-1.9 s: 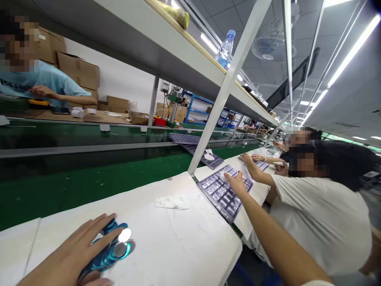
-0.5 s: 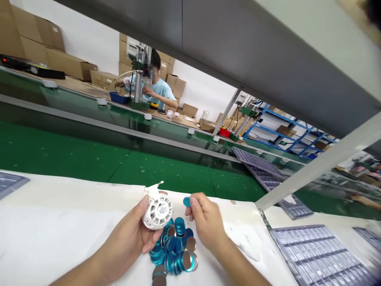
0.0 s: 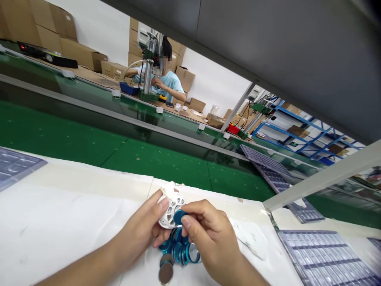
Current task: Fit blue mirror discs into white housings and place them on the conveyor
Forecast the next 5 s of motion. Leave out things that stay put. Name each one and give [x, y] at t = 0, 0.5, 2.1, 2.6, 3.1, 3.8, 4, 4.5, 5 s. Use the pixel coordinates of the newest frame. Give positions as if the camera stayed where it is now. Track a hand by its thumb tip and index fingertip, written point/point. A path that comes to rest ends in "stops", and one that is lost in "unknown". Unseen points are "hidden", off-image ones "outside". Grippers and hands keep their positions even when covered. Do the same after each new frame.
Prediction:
white round housing: [171, 211] [174, 209] hidden [135, 120] stops
white round housing: hidden hidden [358, 251] [314, 227] [178, 201] [178, 209] [177, 213] [184, 218] hidden
blue mirror disc: hidden hidden hidden hidden hidden [189, 211] [176, 217] [179, 214] [179, 251]
left hand: [169, 197]/[175, 206] [173, 205]/[177, 193] unknown
right hand: [184, 221]/[179, 217] [186, 214]/[183, 203] [369, 241]/[380, 245] [300, 223]/[327, 217] [188, 203]/[188, 196] [191, 213]/[187, 206] [181, 220]/[174, 214] [183, 216]/[183, 202] [178, 253]/[174, 210]

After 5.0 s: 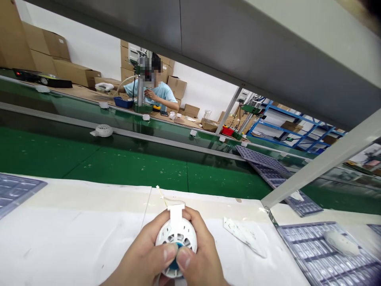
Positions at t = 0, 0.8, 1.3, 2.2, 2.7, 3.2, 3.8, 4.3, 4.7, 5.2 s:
white round housing: hidden [135, 181] [124, 165] [124, 165] [124, 165] [124, 165] [124, 165] [124, 165] [124, 165] hidden
white round housing: [342, 242] [346, 235] [348, 232] [164, 207] [163, 211] [164, 213] [175, 222] [179, 238] [180, 236] [178, 177]
white round housing: hidden hidden hidden hidden hidden hidden [343, 242] [343, 242] [343, 242] [361, 233]
blue mirror disc: hidden hidden hidden hidden [174, 238] [193, 212] [181, 224] [176, 242] [171, 236] hidden
right hand: [173, 254]/[172, 215] [339, 226]/[344, 225] [328, 224]/[356, 225] [181, 230]/[183, 235] [180, 236]/[176, 238] [195, 207]/[192, 221] [182, 222]/[181, 222] [175, 245]/[172, 213] [185, 228]/[169, 215] [340, 216]/[354, 219]

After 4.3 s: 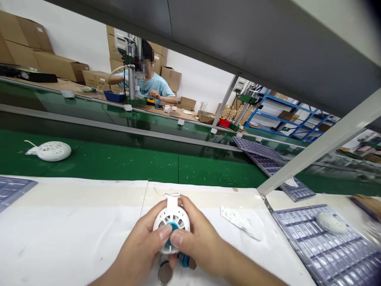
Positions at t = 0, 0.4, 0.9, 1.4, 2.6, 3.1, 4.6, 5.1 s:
white round housing: [171, 230] [169, 227] [98, 188] outside stops
white round housing: [331, 223] [331, 223] [351, 214] [247, 210] [170, 212] [171, 215] [159, 204] [153, 128]
blue mirror disc: hidden hidden hidden hidden [172, 217] [175, 216] [154, 200] [157, 144]
right hand: [170, 236]/[168, 206] [179, 219]/[165, 207] [332, 199]/[344, 201] [231, 216]/[243, 181] [179, 216]/[184, 214] [180, 215]/[183, 214] [187, 203]/[183, 194] [334, 204]/[346, 206]

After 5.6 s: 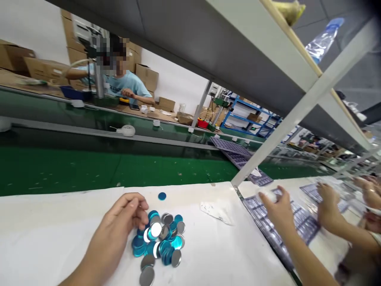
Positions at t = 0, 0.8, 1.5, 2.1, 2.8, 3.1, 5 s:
white round housing: [270, 196] [119, 206] [116, 213] [115, 219] [127, 234] [99, 174] outside
white round housing: hidden hidden hidden hidden hidden [293, 196] [242, 196]
blue mirror disc: [162, 195] [164, 195] [156, 204] [144, 217] [145, 238] hidden hidden
left hand: [138, 197]/[146, 204] [126, 191]/[138, 197] [129, 195]/[138, 204] [133, 204]/[143, 208] [145, 223]/[152, 213] [115, 187]/[104, 175] unknown
right hand: [257, 190]/[273, 184] [164, 197]/[162, 198] [166, 206]/[170, 207] [150, 213]/[149, 217] [144, 229]/[139, 208] [180, 173]/[170, 176] [235, 197]/[253, 177]

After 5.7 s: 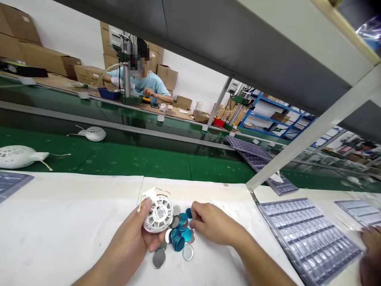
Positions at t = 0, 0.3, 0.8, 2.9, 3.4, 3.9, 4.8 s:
white round housing: [157, 214] [154, 222] [154, 227] [178, 233] [98, 170] [47, 130] [47, 130]
white round housing: hidden hidden hidden [316, 210] [316, 210] [316, 208] [157, 220]
blue mirror disc: [192, 222] [191, 215] [174, 238] [170, 242] hidden hidden hidden
left hand: [153, 197]/[165, 201] [157, 201]/[168, 202] [169, 211]/[173, 209] unknown
right hand: [195, 224]/[195, 222] [191, 215]/[192, 215] [177, 238]/[177, 238] [171, 250]/[164, 220] [243, 194]/[245, 187] [309, 201]/[316, 202] [193, 220]/[191, 214]

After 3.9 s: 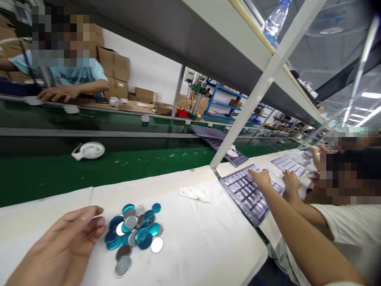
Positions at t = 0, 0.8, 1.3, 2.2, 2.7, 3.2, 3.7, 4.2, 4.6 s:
white round housing: [255, 172] [102, 235] [119, 232] [111, 255] [105, 203] [102, 176] stops
white round housing: hidden hidden [249, 175] [249, 175] [249, 175] [257, 173] [118, 222] [100, 228] [102, 231]
blue mirror disc: [156, 208] [156, 211] [118, 240] [101, 265] [84, 228] [71, 203] [62, 183] hidden hidden
left hand: [98, 213]/[93, 211] [94, 214]/[114, 229] [107, 222]/[115, 213] unknown
right hand: [251, 167]/[256, 167] [158, 217]/[156, 211] [119, 241]/[128, 239] [111, 260]/[108, 229] [170, 190]/[172, 171] [253, 170]/[260, 168] [116, 234]/[128, 189] [141, 212]/[140, 213] [130, 209]/[138, 214]

